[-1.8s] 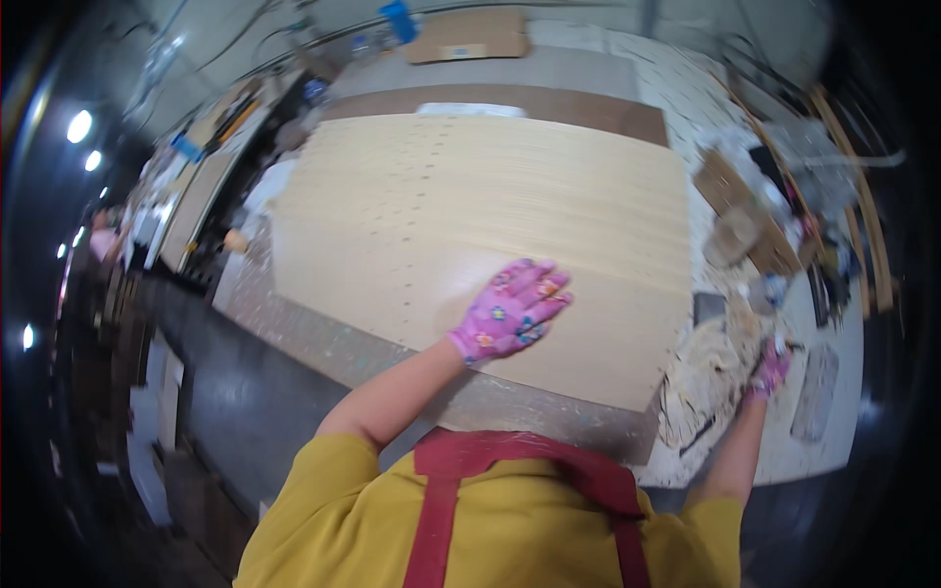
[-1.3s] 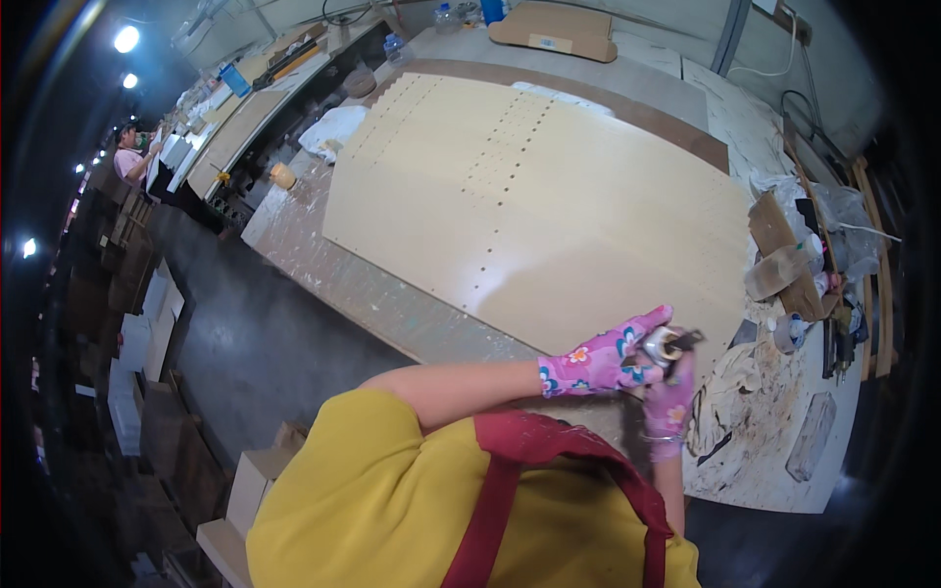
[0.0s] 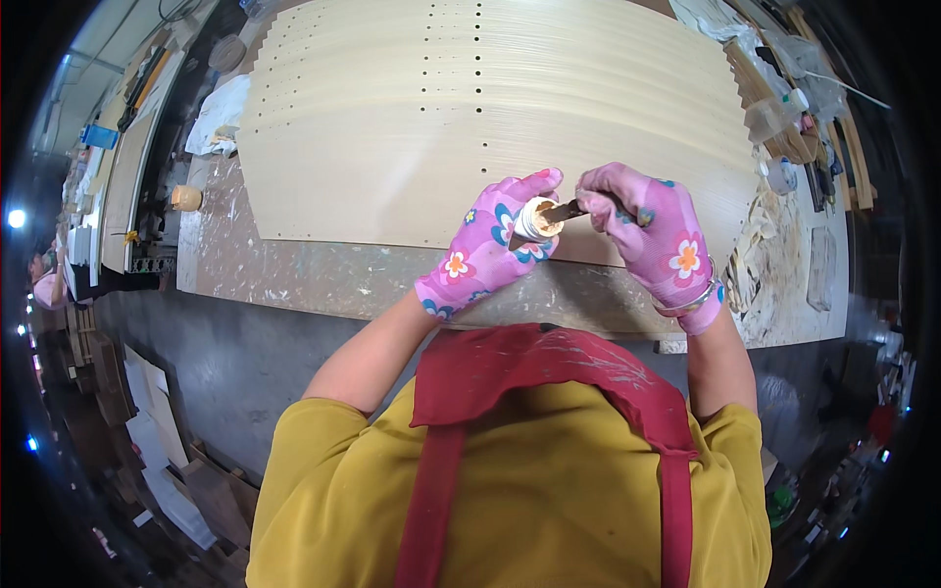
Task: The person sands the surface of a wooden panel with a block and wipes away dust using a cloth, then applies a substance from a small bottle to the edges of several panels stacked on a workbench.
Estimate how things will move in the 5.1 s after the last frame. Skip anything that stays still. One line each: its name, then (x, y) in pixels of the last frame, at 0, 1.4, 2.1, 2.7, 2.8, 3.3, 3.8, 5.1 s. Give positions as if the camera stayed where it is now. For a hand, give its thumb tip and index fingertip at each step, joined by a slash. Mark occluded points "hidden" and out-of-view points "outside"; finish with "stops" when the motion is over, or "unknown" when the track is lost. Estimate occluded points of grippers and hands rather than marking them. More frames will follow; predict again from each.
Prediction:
small white bottle of filler: (537, 219) (571, 202) (627, 205) (634, 201) (650, 200) (676, 184) (712, 183) (647, 142)
narrow metal putty blade: (566, 210) (607, 211) (663, 212) (686, 207) (712, 206) (746, 193) (757, 190) (743, 165)
left hand: (550, 239)/(551, 174) (568, 221)/(596, 163) (619, 227)/(655, 154) (633, 222)/(658, 148) (646, 223)/(671, 150) (676, 202)/(691, 132) (707, 205)/(721, 133) (652, 162)/(664, 90)
right hand: (589, 196)/(586, 189) (614, 218)/(609, 197) (681, 221)/(679, 219) (711, 214)/(703, 213) (735, 219)/(728, 219) (768, 207)/(752, 193) (771, 207)/(759, 213) (754, 174)/(749, 170)

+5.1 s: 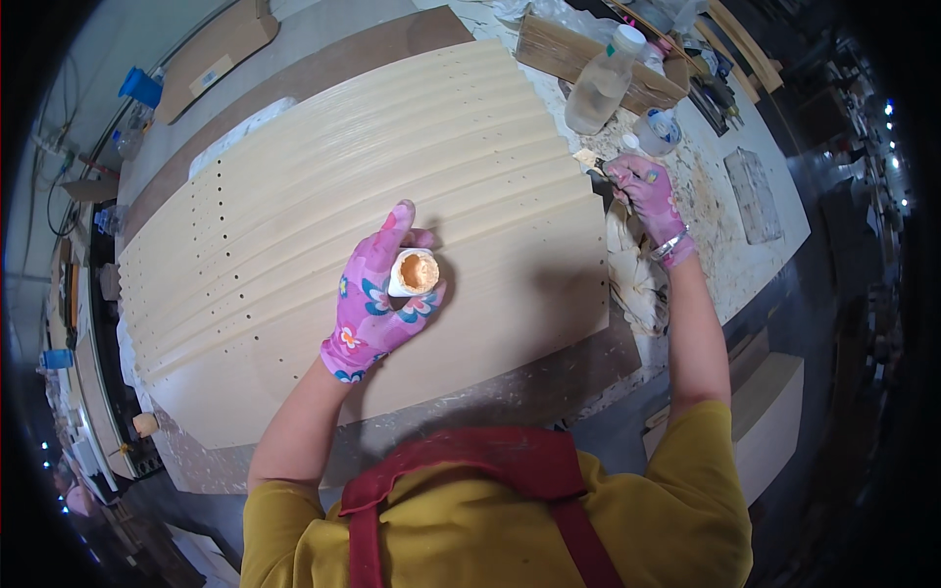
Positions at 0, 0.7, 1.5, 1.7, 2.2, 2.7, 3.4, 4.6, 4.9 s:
small white bottle of filler: (415, 273) (413, 274) (414, 277) (414, 278) (416, 278) (416, 280) (412, 281) (397, 278) (395, 280)
narrow metal putty blade: (595, 163) (599, 163) (606, 157) (601, 152) (592, 152) (594, 151) (615, 156) (604, 191) (598, 193)
left hand: (439, 281)/(404, 196) (432, 280)/(404, 201) (436, 283)/(410, 208) (438, 283)/(410, 208) (443, 292)/(409, 209) (442, 292)/(410, 210) (439, 288)/(405, 210) (424, 283)/(392, 210) (423, 285)/(390, 211)
right hand: (613, 166)/(605, 163) (612, 163)/(603, 167) (628, 155)/(617, 142) (626, 149)/(611, 136) (618, 153)/(604, 140) (609, 154)/(599, 142) (630, 160)/(624, 149) (618, 190)/(611, 180) (614, 196)/(607, 184)

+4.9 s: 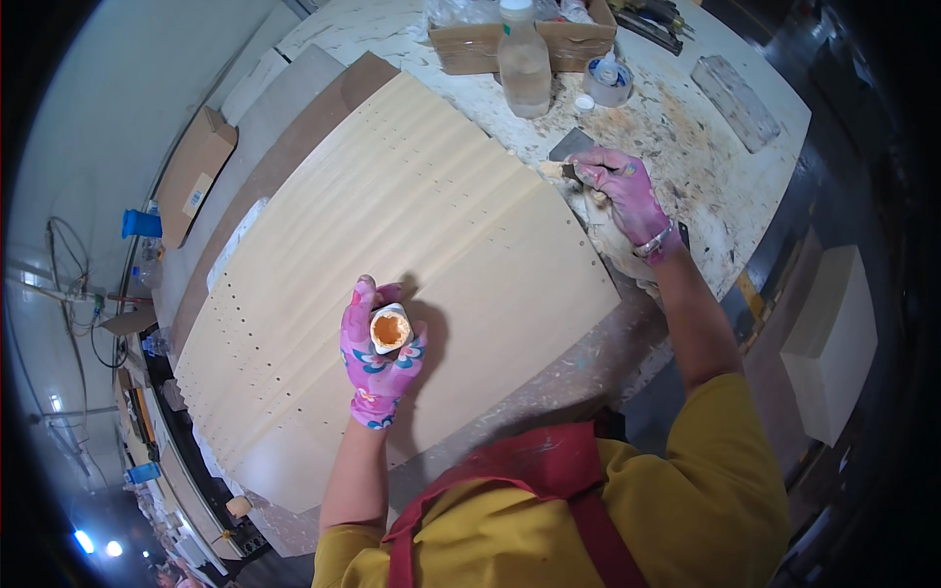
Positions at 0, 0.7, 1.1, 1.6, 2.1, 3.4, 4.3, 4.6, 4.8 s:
small white bottle of filler: (390, 329) (399, 325) (403, 333) (317, 380) (324, 383) stops
narrow metal putty blade: (563, 171) (574, 154) (553, 106) (494, 100) (467, 73) (437, 65) (438, 57) (465, 75) (461, 73)
left hand: (419, 324)/(362, 273) (426, 325)/(371, 275) (429, 325)/(373, 276) (353, 374)/(279, 339) (351, 375)/(284, 347) stops
right hand: (580, 166)/(569, 157) (589, 155)/(581, 146) (571, 112)/(560, 103) (506, 98)/(502, 93) (486, 69)/(476, 65) (448, 59)/(444, 57) (451, 51)/(446, 50) (477, 71)/(469, 67) (476, 69)/(468, 66)

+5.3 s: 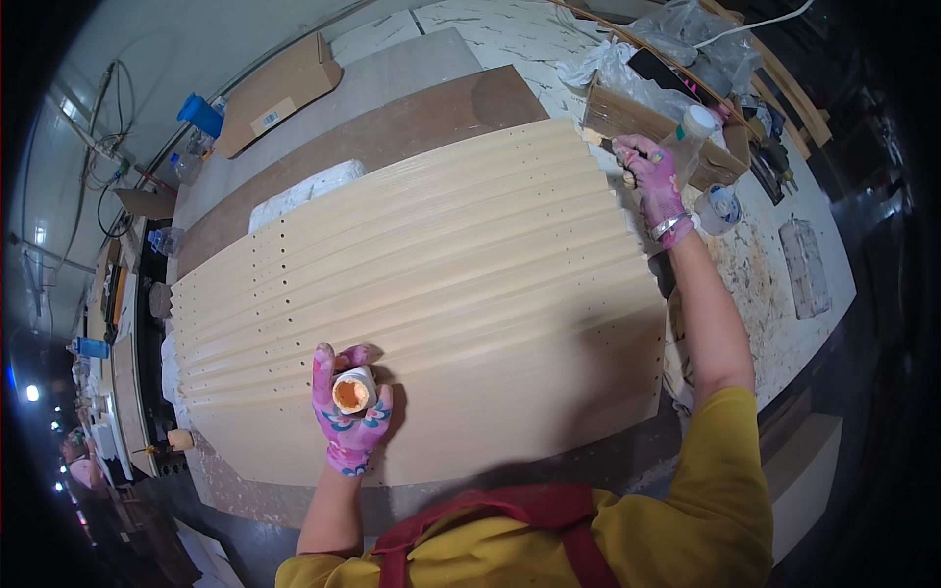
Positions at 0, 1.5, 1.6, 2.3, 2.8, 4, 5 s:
small white bottle of filler: (353, 391) (353, 391) (352, 392) (350, 390) (347, 387) (340, 381) (340, 374)
narrow metal putty blade: (603, 141) (585, 122) (584, 119) (629, 157) (624, 183) (650, 253) (655, 276)
left hand: (387, 388)/(323, 340) (386, 387)/(321, 343) (385, 389)/(320, 344) (385, 389)/(318, 342) (379, 385)/(314, 339) (374, 379)/(306, 336) (372, 372)/(310, 329)
right hand: (619, 145)/(612, 138) (602, 122)/(597, 116) (598, 120)/(592, 115) (644, 162)/(636, 155) (637, 186)/(632, 179) (667, 256)/(661, 246) (670, 279)/(663, 269)

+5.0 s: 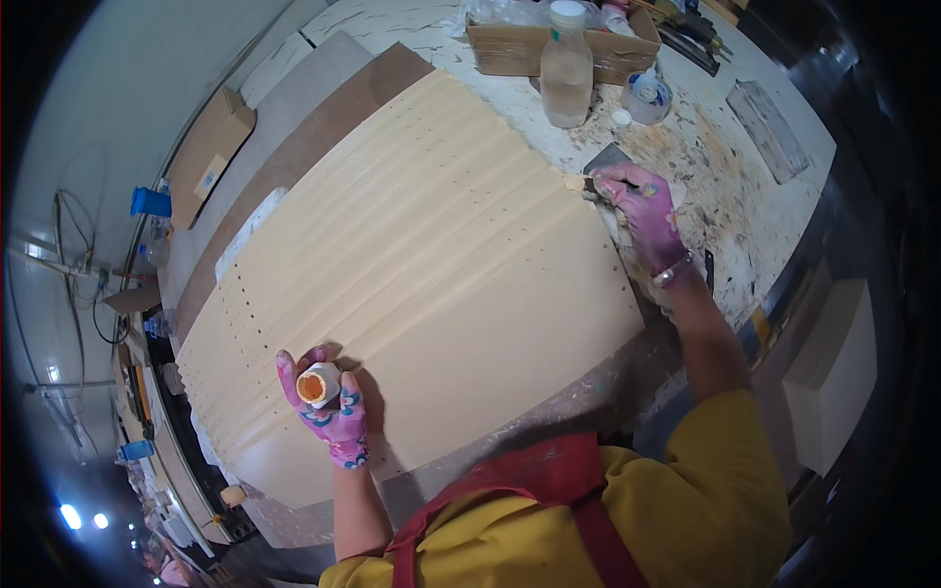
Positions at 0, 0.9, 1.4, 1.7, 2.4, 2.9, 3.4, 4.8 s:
small white bottle of filler: (318, 384) (322, 381) (346, 359) (326, 430) (310, 484) stops
narrow metal putty blade: (587, 184) (597, 178) (591, 209) (443, 328) (262, 437) (224, 437) (220, 424) (221, 420)
left hand: (345, 372)/(279, 353) (351, 372)/(285, 350) (358, 351)/(300, 327) (346, 435)/(288, 404) (322, 482)/(283, 468) (326, 484)/(281, 474) (327, 488)/(281, 476) (322, 484)/(280, 466)
right hand: (602, 181)/(594, 174) (615, 179)/(608, 170) (595, 204)/(589, 183) (443, 331)/(435, 314) (255, 435)/(259, 429) (219, 432)/(221, 427) (217, 419)/(215, 415) (216, 420)/(222, 416)

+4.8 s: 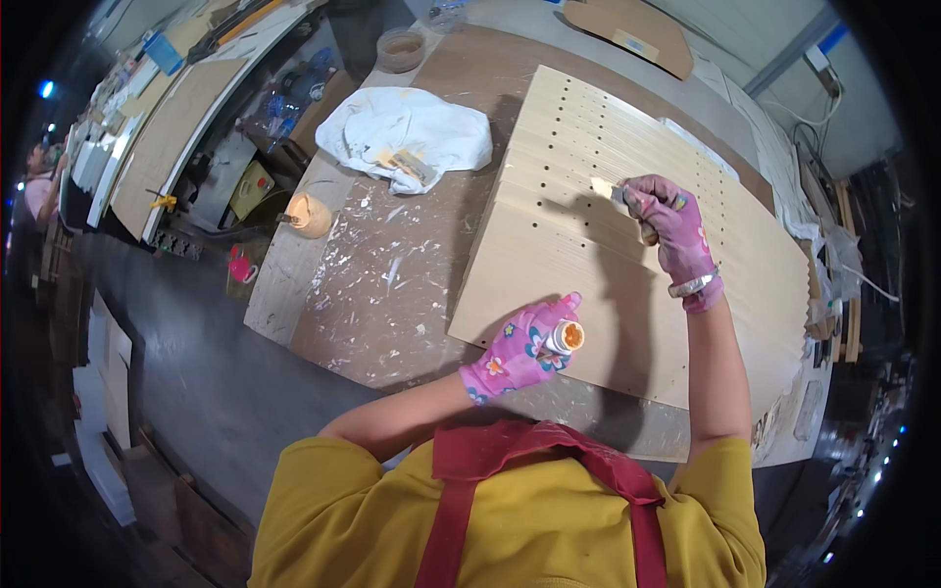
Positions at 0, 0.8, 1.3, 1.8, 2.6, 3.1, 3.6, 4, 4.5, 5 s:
small white bottle of filler: (566, 338) (558, 317) (575, 332) (656, 372) (794, 406) (780, 386) hidden hidden hidden hidden
narrow metal putty blade: (613, 193) (613, 320) (621, 337) (680, 360) (803, 411) hidden hidden hidden hidden hidden
left hand: (564, 347)/(574, 291) (564, 335)/(564, 260) (584, 351)/(576, 258) (662, 390)/(649, 300) (699, 374)/(716, 351) (695, 375)/(712, 350) (703, 372)/(727, 354) (531, 387)/(533, 366) (238, 260)/(241, 243) (301, 209)/(288, 211)
right hand: (629, 192)/(620, 193) (640, 312)/(635, 303) (627, 341)/(629, 303) (668, 411)/(678, 353) (792, 396)/(792, 398) (774, 389)/(777, 384) (784, 376)/(784, 363) (678, 331)/(672, 294) (420, 160)/(425, 145) (414, 167)/(425, 155)

